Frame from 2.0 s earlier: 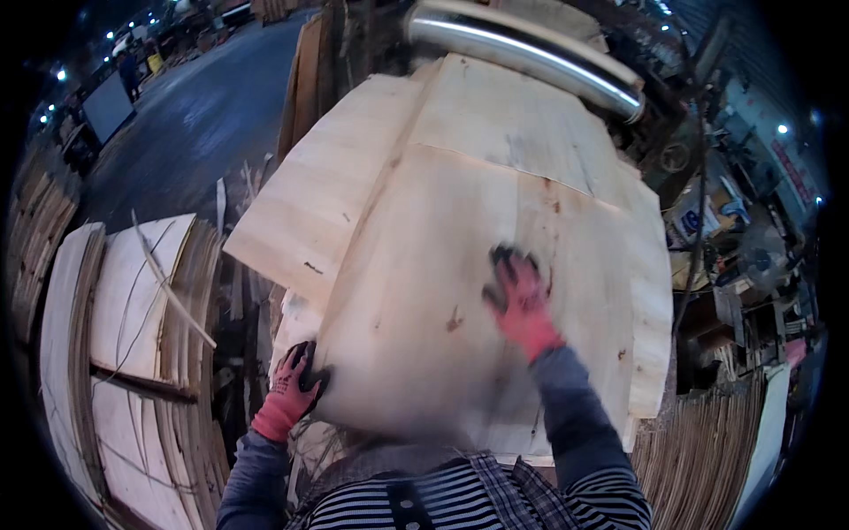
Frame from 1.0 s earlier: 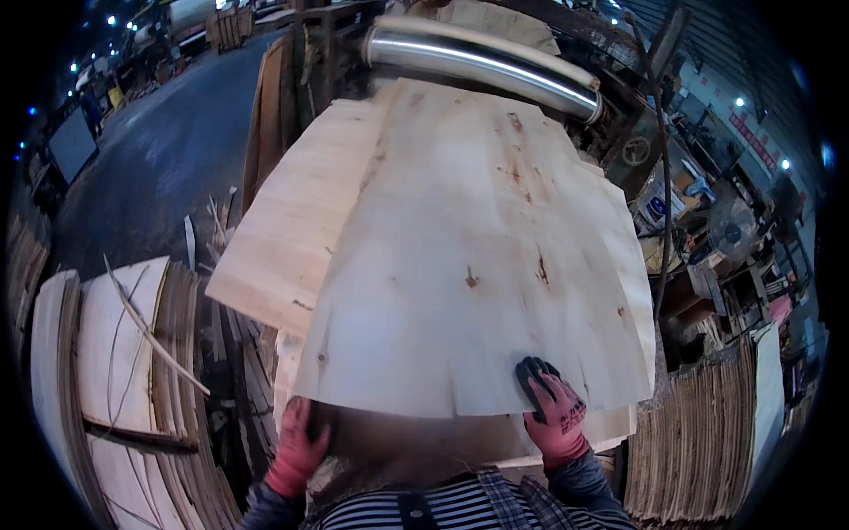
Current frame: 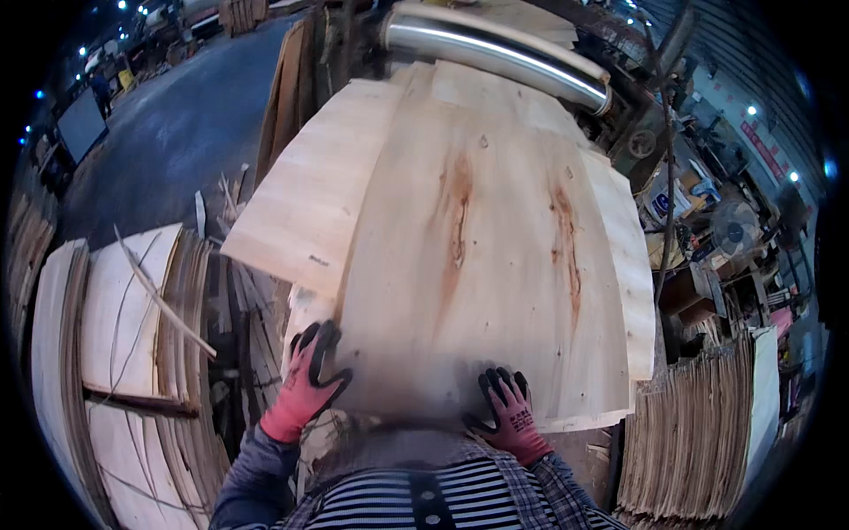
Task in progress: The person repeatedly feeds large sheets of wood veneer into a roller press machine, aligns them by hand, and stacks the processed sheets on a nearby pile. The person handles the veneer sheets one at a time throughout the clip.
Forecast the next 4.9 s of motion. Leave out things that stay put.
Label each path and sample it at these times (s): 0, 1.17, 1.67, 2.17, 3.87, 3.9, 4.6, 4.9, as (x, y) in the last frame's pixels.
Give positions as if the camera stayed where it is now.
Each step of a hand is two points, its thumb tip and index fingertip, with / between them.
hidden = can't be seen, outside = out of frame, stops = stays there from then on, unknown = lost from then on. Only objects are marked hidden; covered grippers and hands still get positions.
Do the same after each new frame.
veneer sheet with two brown streaks: (491, 252) (525, 125) (511, 98) (511, 98) hidden hidden hidden hidden
veneer sheet with reddish knots: hidden (490, 278) (493, 257) (491, 236) (489, 74) (489, 74) hidden hidden
veneer sheet with reddish knots: hidden hidden hidden hidden (486, 237) (480, 225) (478, 115) (478, 115)
veneer sheet with brown streaks: hidden hidden hidden hidden hidden hidden (478, 252) (461, 258)
left hand: (343, 376)/(327, 325) (352, 376)/(329, 333) (381, 352)/(387, 333) (334, 364)/(331, 327) (329, 350)/(325, 310) (325, 340)/(320, 303) (330, 376)/(321, 346) (410, 417)/(443, 384)
right hand: (473, 423)/(489, 379) (485, 219)/(498, 192) (482, 432)/(487, 397) (528, 428)/(543, 382) (523, 409)/(549, 365) (515, 398)/(541, 351) (451, 318)/(463, 276) (495, 427)/(507, 388)

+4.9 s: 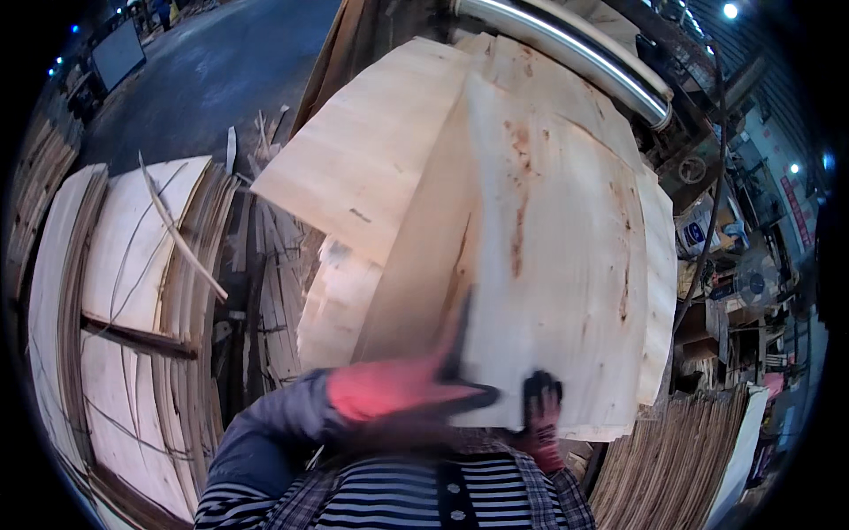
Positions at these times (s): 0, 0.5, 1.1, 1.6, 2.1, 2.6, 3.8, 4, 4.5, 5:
veneer sheet with brown streaks: (557, 252) (584, 190) (592, 145) (580, 99) (580, 99) hidden hidden hidden hidden hidden
veneer sheet with dark knots: hidden hidden (554, 270) (586, 253) (709, 235) (610, 151) (618, 75) hidden hidden hidden
veneer sheet with long orange streaks: hidden hidden hidden hidden hidden (507, 301) (596, 233) (590, 184) (574, 123) (580, 142)
wide pale veneer sheets: (365, 152) (365, 152) (365, 152) (365, 152) (365, 152) (365, 152) (365, 152) (365, 152) (365, 152) (489, 232)
left hand: (443, 404)/(483, 374) (359, 309)/(354, 264) (367, 358)/(357, 309) (400, 359)/(396, 316) (361, 358)/(363, 295) (344, 340)/(335, 312) (340, 327)/(357, 290) (333, 243)/(344, 222) (276, 234)/(264, 221) (286, 198)/(295, 198)
right hand: (507, 420)/(528, 383) (522, 405)/(532, 370) (536, 219)/(553, 193) (486, 425)/(514, 380) (529, 433)/(540, 399) (537, 239)/(547, 209) (516, 439)/(528, 404) (525, 343)/(532, 307) (542, 190)/(550, 169) (543, 248)/(567, 216)

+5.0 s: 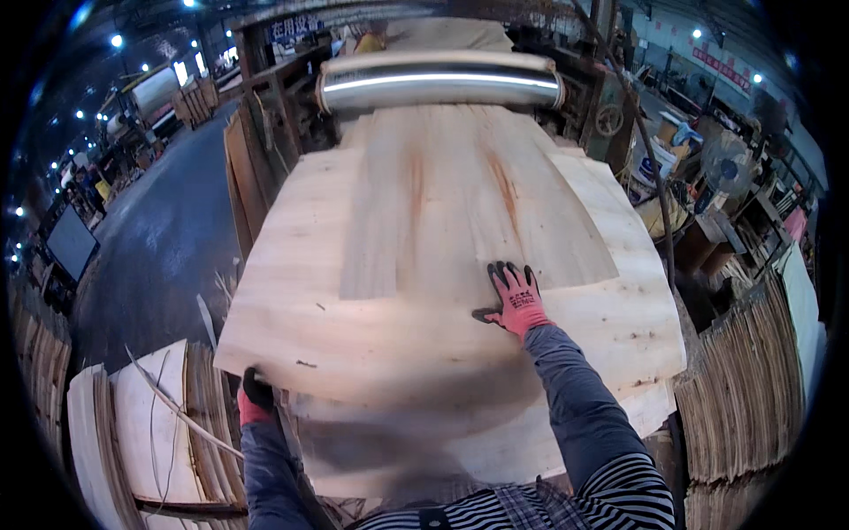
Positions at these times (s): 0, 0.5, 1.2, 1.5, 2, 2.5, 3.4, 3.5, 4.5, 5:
veneer sheet with long orange streaks: (464, 199) (466, 172) (473, 193) (480, 162) (436, 126) hidden hidden hidden hidden hidden
wide pale veneer sheets: (431, 325) (458, 292) (458, 292) (458, 292) (434, 265) (386, 334) (408, 348) (416, 331) (430, 268) (452, 283)
left hand: (251, 370)/(260, 365) (349, 261)/(344, 235) (386, 306)/(399, 289) (407, 237)/(413, 207) (250, 384)/(231, 357) (145, 440)/(146, 425) (408, 514)/(424, 494) (376, 500)/(389, 480) (276, 401)/(259, 395) (294, 391)/(283, 389)
right hand: (487, 313)/(496, 269) (507, 258)/(504, 230) (585, 276)/(585, 253) (555, 226)/(560, 204) (517, 408)/(533, 364) (461, 481)/(446, 460) (520, 435)/(513, 429) (577, 408)/(571, 399) (644, 343)/(652, 334) (633, 341)/(657, 327)

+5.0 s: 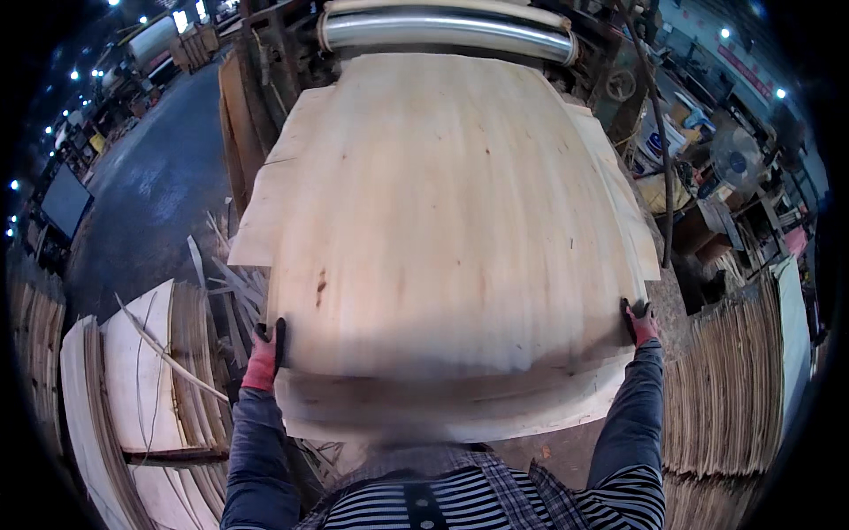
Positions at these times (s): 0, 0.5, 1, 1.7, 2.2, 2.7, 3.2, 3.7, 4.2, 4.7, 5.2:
wide pale veneer sheets: (444, 219) (446, 236) (436, 267) (473, 222) (474, 225) (519, 262) (589, 206) stops
bundle of whitish veneer sheets: (793, 318) (793, 318) (793, 318) (793, 318) (793, 318) (793, 318) (793, 318) (793, 318) (793, 318) (771, 357) (768, 344)
left hand: (277, 323)/(266, 322) (285, 323)/(289, 320) (268, 337)/(252, 331) (275, 326)/(285, 336) (247, 341)/(239, 342) (275, 361)/(256, 341) (389, 391)/(395, 374) (686, 405)/(701, 379) (719, 332)/(732, 315) (756, 250)/(760, 236) (774, 275)/(766, 265)
right hand: (624, 310)/(650, 301) (652, 308)/(649, 313) (645, 299)/(645, 300) (644, 305)/(649, 311) (636, 312)/(646, 320) (643, 331)/(643, 339) (635, 439)/(667, 419) (695, 485)/(717, 480) (759, 439)/(770, 443) unknown

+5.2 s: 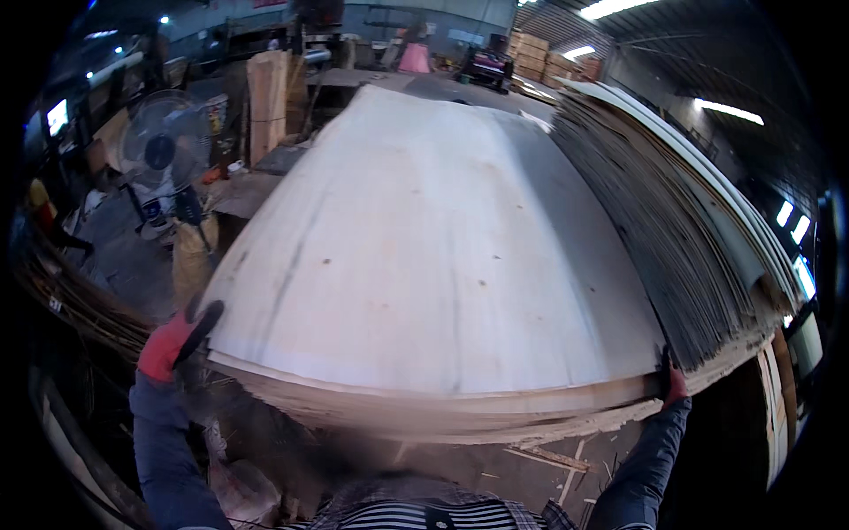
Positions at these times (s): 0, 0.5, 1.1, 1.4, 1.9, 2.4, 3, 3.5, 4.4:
bundle of whitish veneer sheets: (424, 245) (432, 246) (431, 229) (445, 267) (437, 394) (433, 452) (418, 400) (434, 370) (414, 332)
left hand: (218, 306)/(210, 294) (195, 268)/(206, 261) (183, 248)/(195, 248) (158, 322)/(172, 316) outside/(166, 527) outside outside outside (260, 528)/(259, 516)
right hand: (668, 357)/(661, 368) (660, 389)/(667, 395) (640, 370)/(653, 377) (660, 398)/(666, 398) (672, 488)/(681, 474) outside/(693, 516) outside (633, 489)/(649, 472) (583, 353)/(588, 330)

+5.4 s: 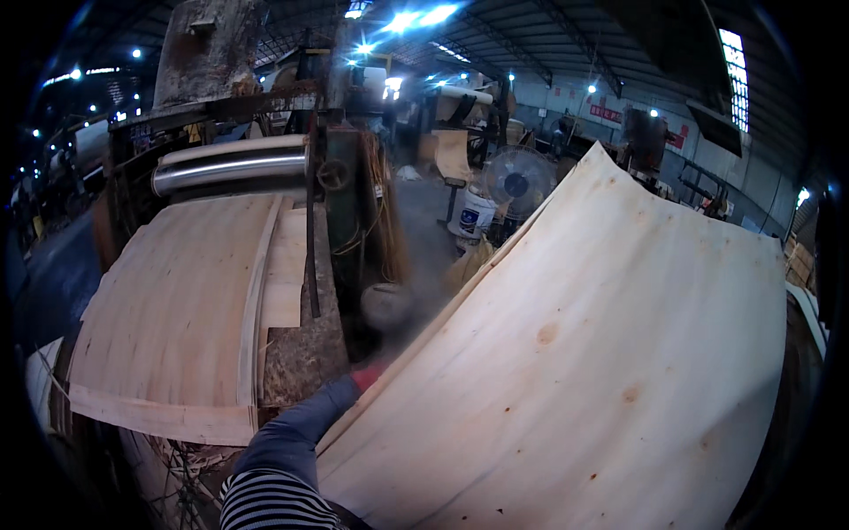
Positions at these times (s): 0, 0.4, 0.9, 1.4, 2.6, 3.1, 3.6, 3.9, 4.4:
bundle of whitish veneer sheets: (584, 364) (598, 393) (343, 428) (148, 356) (97, 313) (104, 295) (99, 293) (80, 286) (80, 286)
left hand: (414, 383)/(416, 385) (387, 444)/(394, 433) (154, 471)/(161, 463) (56, 393)/(61, 388) (107, 433)/(103, 417) (103, 410)/(101, 397) (95, 407)/(91, 384) (117, 408)/(112, 384) (123, 409)/(118, 392)
right hand: (649, 414)/(658, 398) (673, 448)/(683, 426) (646, 507)/(658, 479) (395, 413)/(391, 383) (140, 426)/(139, 406) (145, 411)/(146, 392) (147, 418)/(144, 397) unknown

